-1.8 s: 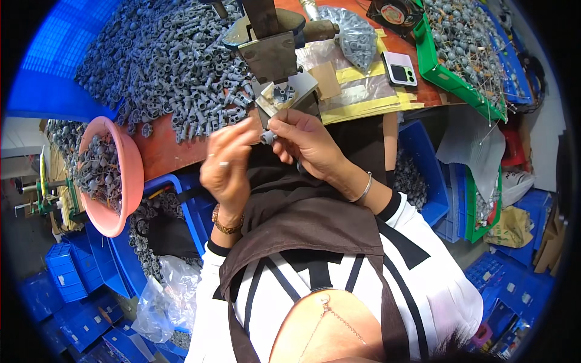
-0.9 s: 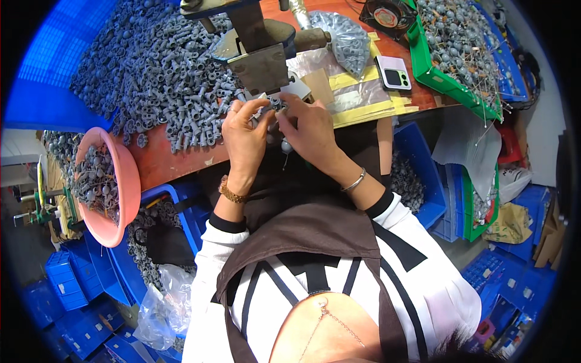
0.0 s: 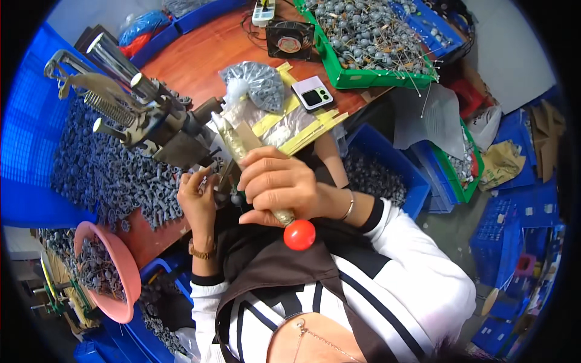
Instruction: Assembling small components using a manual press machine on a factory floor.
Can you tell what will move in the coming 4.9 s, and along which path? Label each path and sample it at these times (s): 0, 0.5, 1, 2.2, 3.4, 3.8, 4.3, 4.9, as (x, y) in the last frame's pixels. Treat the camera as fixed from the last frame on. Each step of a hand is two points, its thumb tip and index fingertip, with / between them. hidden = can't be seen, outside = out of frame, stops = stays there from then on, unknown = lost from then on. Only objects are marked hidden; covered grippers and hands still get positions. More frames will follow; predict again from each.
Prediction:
press lever with red knob: (254, 172) (187, 97) stops
thin rod linkage with gray ball: (232, 192) (220, 230) hidden hidden hidden hidden hidden hidden
gray plastic sleeve with ring: (216, 175) (168, 234) hidden hidden hidden hidden hidden hidden
thin rod linkage with gray ball: hidden hidden hidden (290, 174) (216, 205) (207, 200) (206, 202) (223, 213)
gray plastic sleeve with ring: hidden hidden hidden hidden hidden (178, 190) (190, 194) (211, 206)
left hand: (214, 177)/(206, 170) (156, 243)/(155, 237) (105, 255)/(95, 247) (232, 166)/(220, 158) (183, 174)/(182, 159) (166, 190)/(172, 169) (178, 188)/(186, 169) (193, 214)/(200, 200)
right hand: (243, 215)/(255, 203) (361, 19)/(359, 19) (372, 7)/(370, 12) (308, 147)/(306, 159) (221, 202)/(216, 214) (213, 197)/(217, 207) (207, 197)/(214, 210) (217, 192)/(216, 199)

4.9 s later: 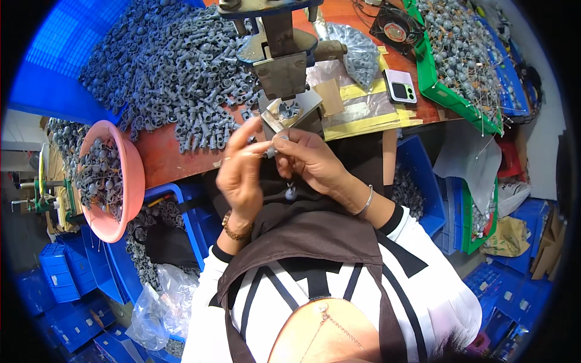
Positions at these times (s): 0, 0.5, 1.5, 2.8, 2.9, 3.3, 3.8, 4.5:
press lever with red knob: (318, 22) (318, 22) (328, 2) (320, 27) stops
thin rod linkage with gray ball: (283, 163) (299, 152) (296, 136) (325, 176) (223, 163) hidden hidden hidden
gray plastic sleeve with ring: (271, 152) (283, 139) (286, 109) (282, 187) (190, 154) hidden hidden hidden
round gray plastic cap: (288, 110) (288, 110) hidden (300, 201) (214, 152) hidden hidden hidden
thin rod linkage with gray ball: hidden hidden hidden hidden hidden hidden (481, 97) (333, 224)
left hand: (251, 153)/(266, 140) (288, 148)/(284, 133) (283, 119)/(279, 110) (253, 180)/(267, 188) (157, 170)/(172, 166) (223, 155)/(214, 140) (239, 111)/(235, 101) (179, 107)/(174, 101)
right hand: (284, 139)/(279, 146) (289, 136)/(287, 134) outside (421, 58)/(424, 55) (425, 59)/(429, 58) (486, 47)/(488, 43) (539, 107)/(531, 90) (355, 219)/(342, 221)

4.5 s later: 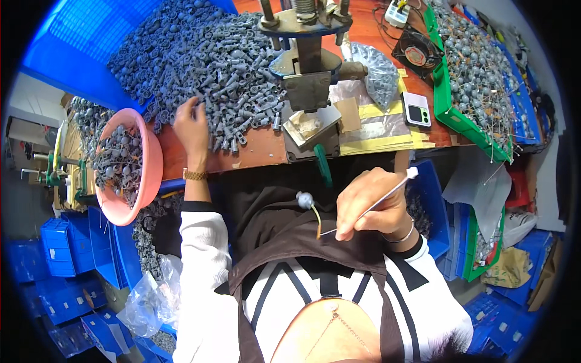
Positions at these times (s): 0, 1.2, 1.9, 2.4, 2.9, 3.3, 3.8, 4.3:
thin rod linkage with gray ball: (340, 228) (310, 190) (306, 196) (286, 176) (284, 162) (282, 172) (301, 159) (313, 158)
gray plastic sleeve with ring: hidden hidden hidden (198, 145) (260, 142) (269, 158) (308, 143) (306, 134)
round gray plastic cap: hidden (231, 108) (309, 121) stops
left hand: (204, 106)/(200, 100) (229, 112)/(231, 105) (226, 138)/(216, 126) (206, 147)/(203, 138) (256, 144)/(256, 126) (257, 153)/(270, 141) (221, 149)/(228, 134) (306, 149)/(303, 137)
right hand: (361, 224)/(349, 226) (309, 200)/(314, 210) (309, 207)/(313, 219) (292, 184)/(283, 191) (290, 163)/(292, 183) (286, 168)/(289, 179) (305, 143)/(305, 140) (310, 136)/(313, 129)

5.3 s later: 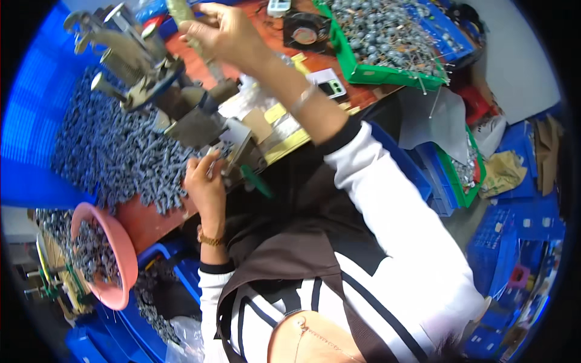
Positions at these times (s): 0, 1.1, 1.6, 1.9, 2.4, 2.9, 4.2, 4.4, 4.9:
press lever with red knob: (192, 32) (205, 60) stops
thin rod linkage with gray ball: hidden hidden outside (326, 101) (235, 211) (229, 194) (353, 172) (350, 168) (315, 195)
left hand: (223, 163)/(219, 153) (94, 263)/(87, 256) (151, 199)/(142, 196) (151, 190)/(143, 188) (131, 193)/(120, 193) (135, 186)/(126, 182) (121, 191)/(117, 179) (117, 186)/(112, 180) (209, 170)/(202, 162)
right hand: (189, 30)/(190, 21) (404, 40)/(408, 44) outside (381, 89)/(369, 86) (241, 215)/(244, 213) (226, 190)/(237, 188) (355, 174)/(361, 176) (353, 174)/(356, 180) (309, 200)/(317, 200)

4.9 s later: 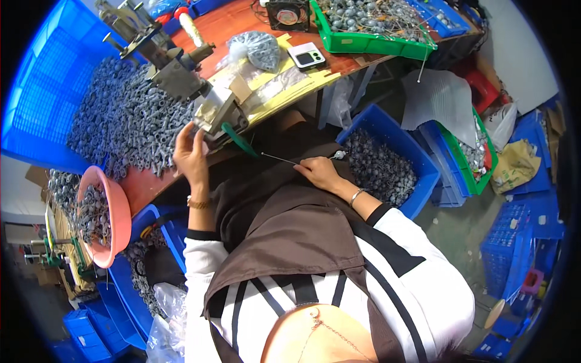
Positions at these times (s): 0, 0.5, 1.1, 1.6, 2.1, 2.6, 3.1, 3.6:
thin rod linkage with gray ball: (304, 165) (306, 153) (274, 130) (198, 158) (196, 156) (199, 153) (198, 138) (223, 134)
gray plastic sleeve with ring: hidden hidden hidden hidden (177, 157) (195, 155) (206, 134) (216, 121)
round gray plastic cap: (195, 130) (207, 102) (210, 110) (210, 110) (210, 110) (210, 110) (210, 110) hidden
left hand: (200, 132)/(194, 125) (215, 111)/(209, 102) (190, 154)/(178, 149) (181, 166)/(176, 162) (177, 164)/(174, 156) (198, 158)/(192, 149) (147, 167)/(154, 156) (217, 131)/(210, 125)
right hand: (297, 169)/(307, 171) (308, 154)/(311, 168) (276, 130)/(271, 148) (196, 141)/(200, 155) (198, 155)/(209, 154) (201, 157)/(210, 156) (206, 129)/(207, 131) (222, 123)/(220, 114)

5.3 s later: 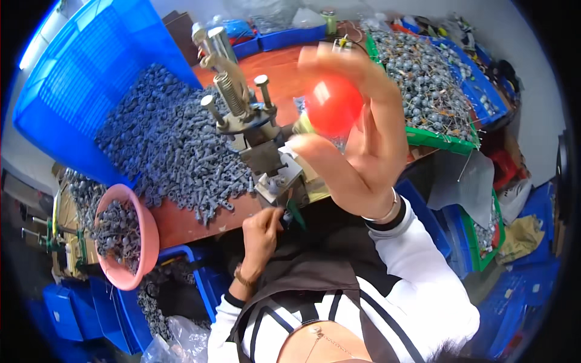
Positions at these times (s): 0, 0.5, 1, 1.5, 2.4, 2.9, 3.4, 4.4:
press lever with red knob: (313, 118) (269, 86) stops
thin rod linkage with gray ball: hidden hidden hidden hidden hidden hidden (302, 247) (265, 223)
left hand: (282, 212)/(281, 216) (101, 214)/(101, 208) (151, 213)/(137, 198) (218, 205)/(197, 187) unknown
right hand: (282, 149)/(326, 66) (420, 121)/(425, 105) (471, 146)/(464, 150) (455, 57)/(450, 60) (451, 61)/(451, 66) (487, 18)/(474, 12) (304, 243)/(311, 236) (263, 219)/(275, 219)

